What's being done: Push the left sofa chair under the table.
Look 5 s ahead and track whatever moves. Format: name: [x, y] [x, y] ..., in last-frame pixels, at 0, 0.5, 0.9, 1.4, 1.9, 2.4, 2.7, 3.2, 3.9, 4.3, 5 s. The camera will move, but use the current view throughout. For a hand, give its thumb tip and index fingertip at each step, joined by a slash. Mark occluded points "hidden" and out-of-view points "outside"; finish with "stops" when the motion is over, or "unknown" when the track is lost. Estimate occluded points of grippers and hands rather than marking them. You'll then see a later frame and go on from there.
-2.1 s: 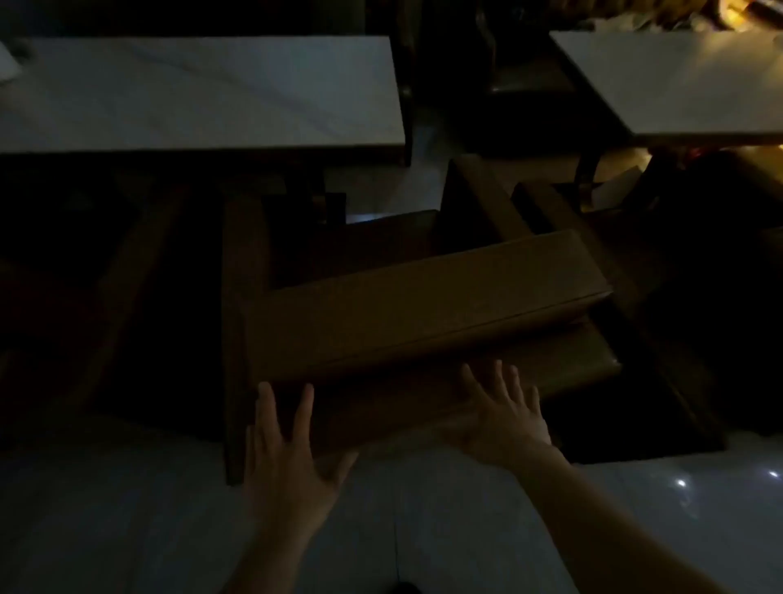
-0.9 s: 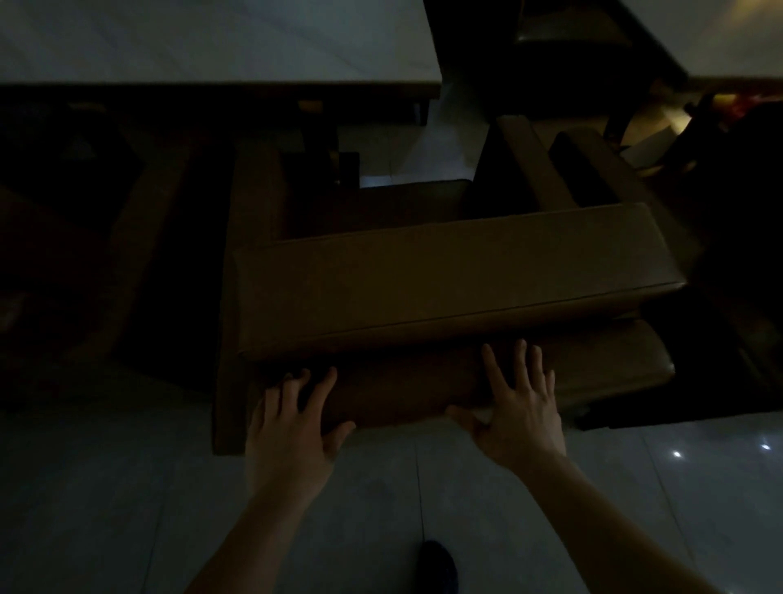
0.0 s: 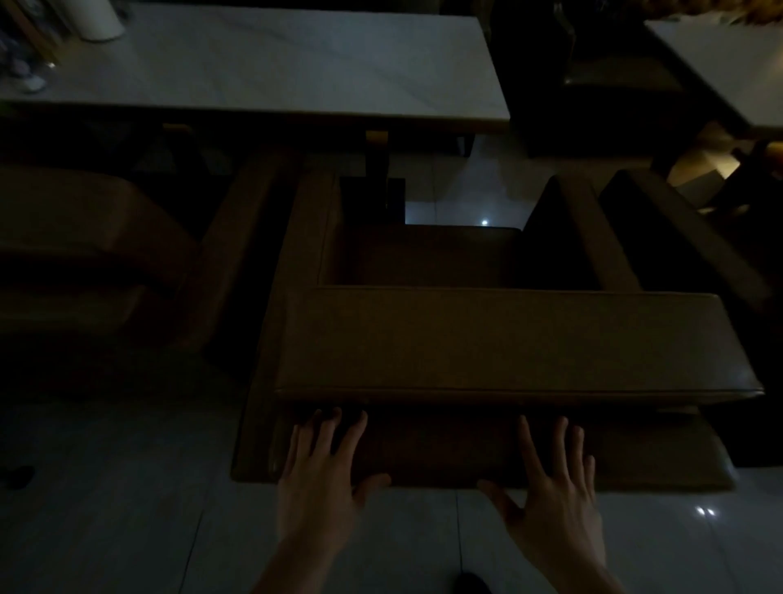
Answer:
brown leather sofa chair: [504, 340] [512, 282] [522, 239] [462, 265] stops
brown leather sofa chair: [728, 276] [728, 276] [728, 276] [728, 276] [728, 276] [728, 276] [728, 276] [728, 276] outside outside outside
left hand: [389, 475]/[363, 417] [412, 397]/[384, 347] [434, 341]/[405, 300] [449, 334]/[414, 288] [773, 339]/[698, 263] outside outside outside outside outside outside
right hand: [484, 476]/[528, 414] [496, 396]/[531, 349] [514, 338]/[541, 299] [544, 364]/[556, 303] outside outside outside outside outside outside outside

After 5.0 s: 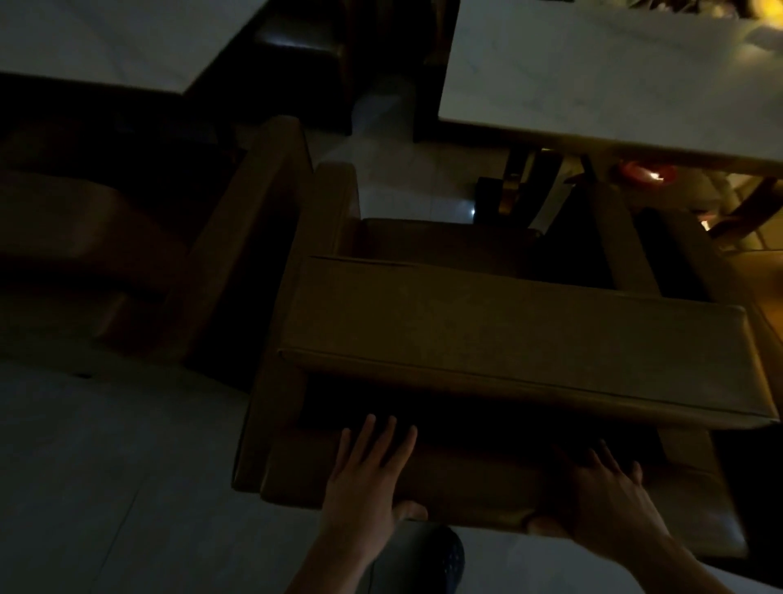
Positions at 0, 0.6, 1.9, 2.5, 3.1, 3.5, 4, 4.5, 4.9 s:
brown leather sofa chair: [514, 343] [499, 271] [774, 351] stops
brown leather sofa chair: [752, 282] [752, 282] [752, 282] [752, 282] [752, 282] outside outside outside outside
left hand: [432, 504]/[415, 420] [437, 382]/[421, 318] outside outside outside outside outside outside outside
right hand: [535, 525]/[542, 431] [526, 384]/[543, 327] outside outside outside outside outside outside outside

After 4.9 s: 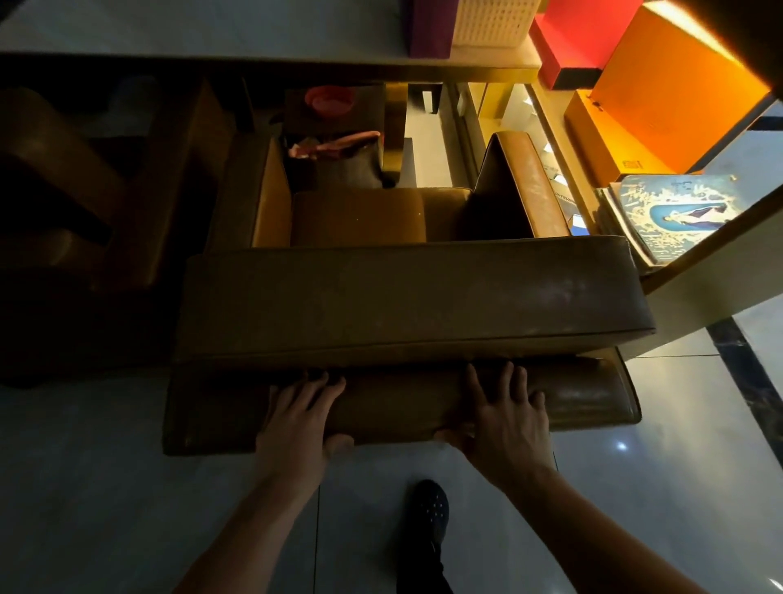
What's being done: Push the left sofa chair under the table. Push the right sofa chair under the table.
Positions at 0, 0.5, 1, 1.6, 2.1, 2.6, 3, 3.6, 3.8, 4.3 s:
brown leather sofa chair: [414, 298] [410, 222] [403, 185] [402, 181] [405, 189] [75, 160] stops
left hand: [350, 441]/[341, 383] [359, 332]/[348, 285] [354, 280]/[345, 238] [353, 280]/[345, 237] [354, 280]/[346, 236] [363, 287]/[345, 246] [250, 276]/[232, 230] outside outside outside
right hand: [433, 427]/[474, 362] [428, 325]/[463, 271] [418, 275]/[452, 230] [417, 276]/[451, 229] [417, 277]/[450, 230] [424, 278]/[454, 230] [330, 276]/[368, 249] outside outside outside

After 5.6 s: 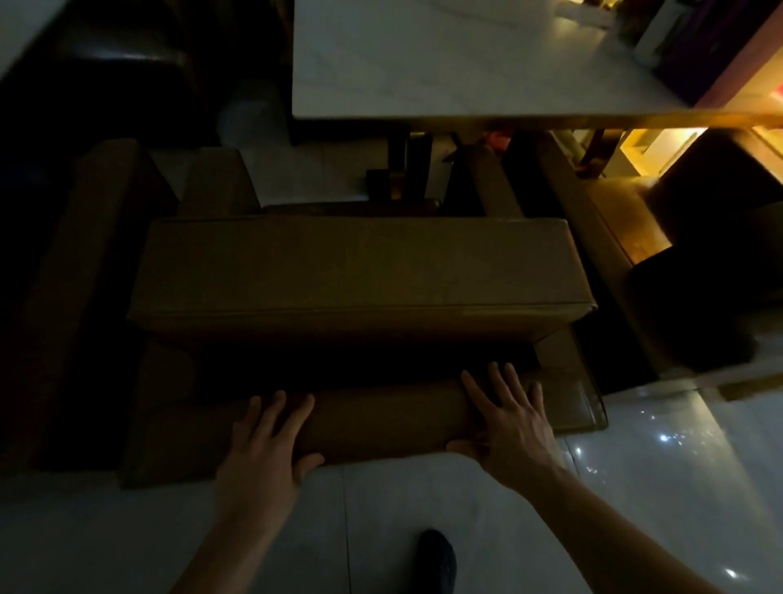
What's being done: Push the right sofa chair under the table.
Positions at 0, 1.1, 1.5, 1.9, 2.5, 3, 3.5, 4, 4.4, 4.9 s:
brown leather sofa chair: [49, 312] [49, 312] [49, 312] [49, 312] [49, 312] [49, 312] outside outside outside outside
brown leather sofa chair: [361, 279] [356, 252] [91, 297] stops
left hand: [322, 463]/[310, 404] [324, 411]/[308, 358] [317, 434]/[297, 378] [3, 529]/outside outside outside outside outside outside outside
right hand: [445, 442]/[468, 367] [441, 400]/[463, 331] [433, 424]/[455, 360] [224, 515]/[262, 453] outside outside outside outside outside outside

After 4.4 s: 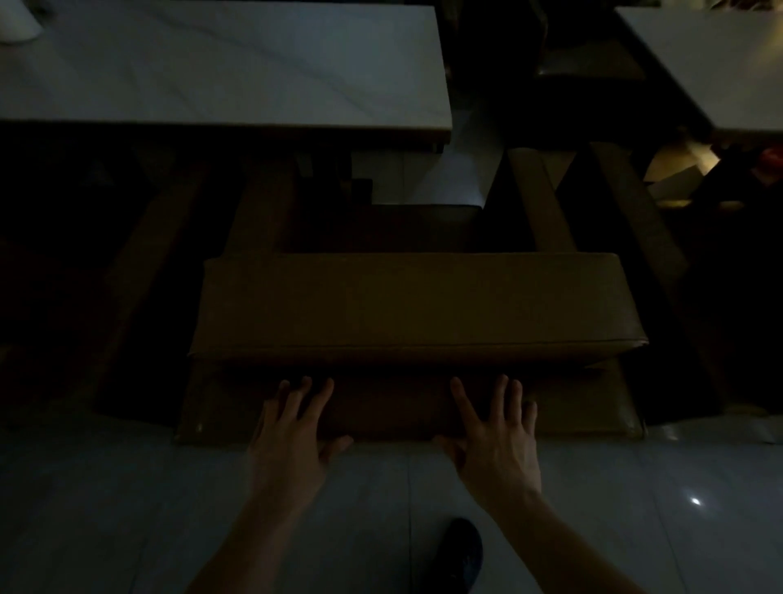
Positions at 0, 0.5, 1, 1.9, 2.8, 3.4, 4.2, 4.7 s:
brown leather sofa chair: [416, 306] [414, 298] [417, 285] [439, 283] [412, 329] [393, 311] [389, 281] [382, 283]
left hand: [349, 439]/[329, 385] [334, 413]/[320, 363] [339, 396]/[323, 349] [291, 375]/[258, 332] [237, 453]/[219, 402] [225, 410]/[208, 362] [245, 379]/[221, 332] [246, 383]/[222, 337]
right hand: [436, 426]/[460, 377] [417, 407]/[443, 356] [418, 381]/[442, 344] [381, 390]/[404, 343] [340, 464]/[367, 401] [324, 420]/[350, 370] [347, 390]/[366, 343] [347, 391]/[369, 348]

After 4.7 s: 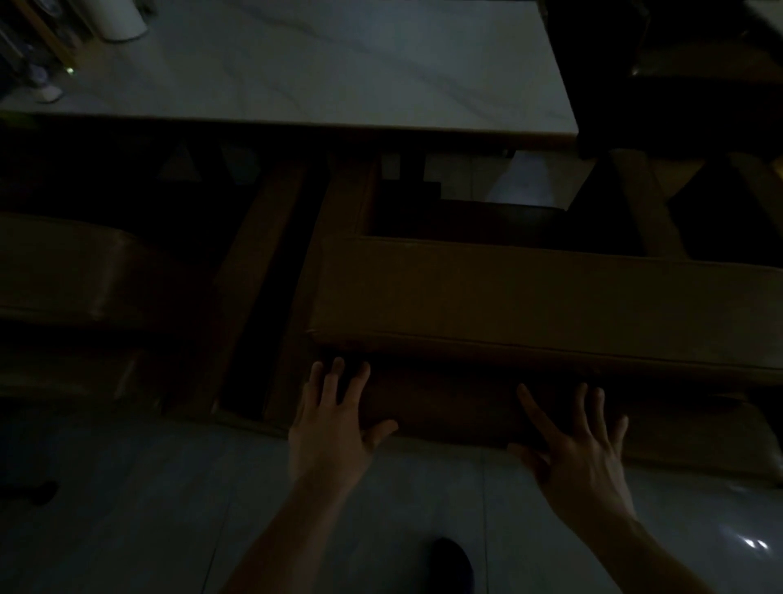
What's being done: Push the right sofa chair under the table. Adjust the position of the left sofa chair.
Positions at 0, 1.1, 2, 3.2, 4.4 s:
brown leather sofa chair: [740, 214] [740, 214] [740, 214] [740, 214] outside
left hand: [396, 418]/[365, 362] [434, 468]/[409, 401] unknown
right hand: [515, 438]/[529, 386] [555, 487]/[557, 436] unknown

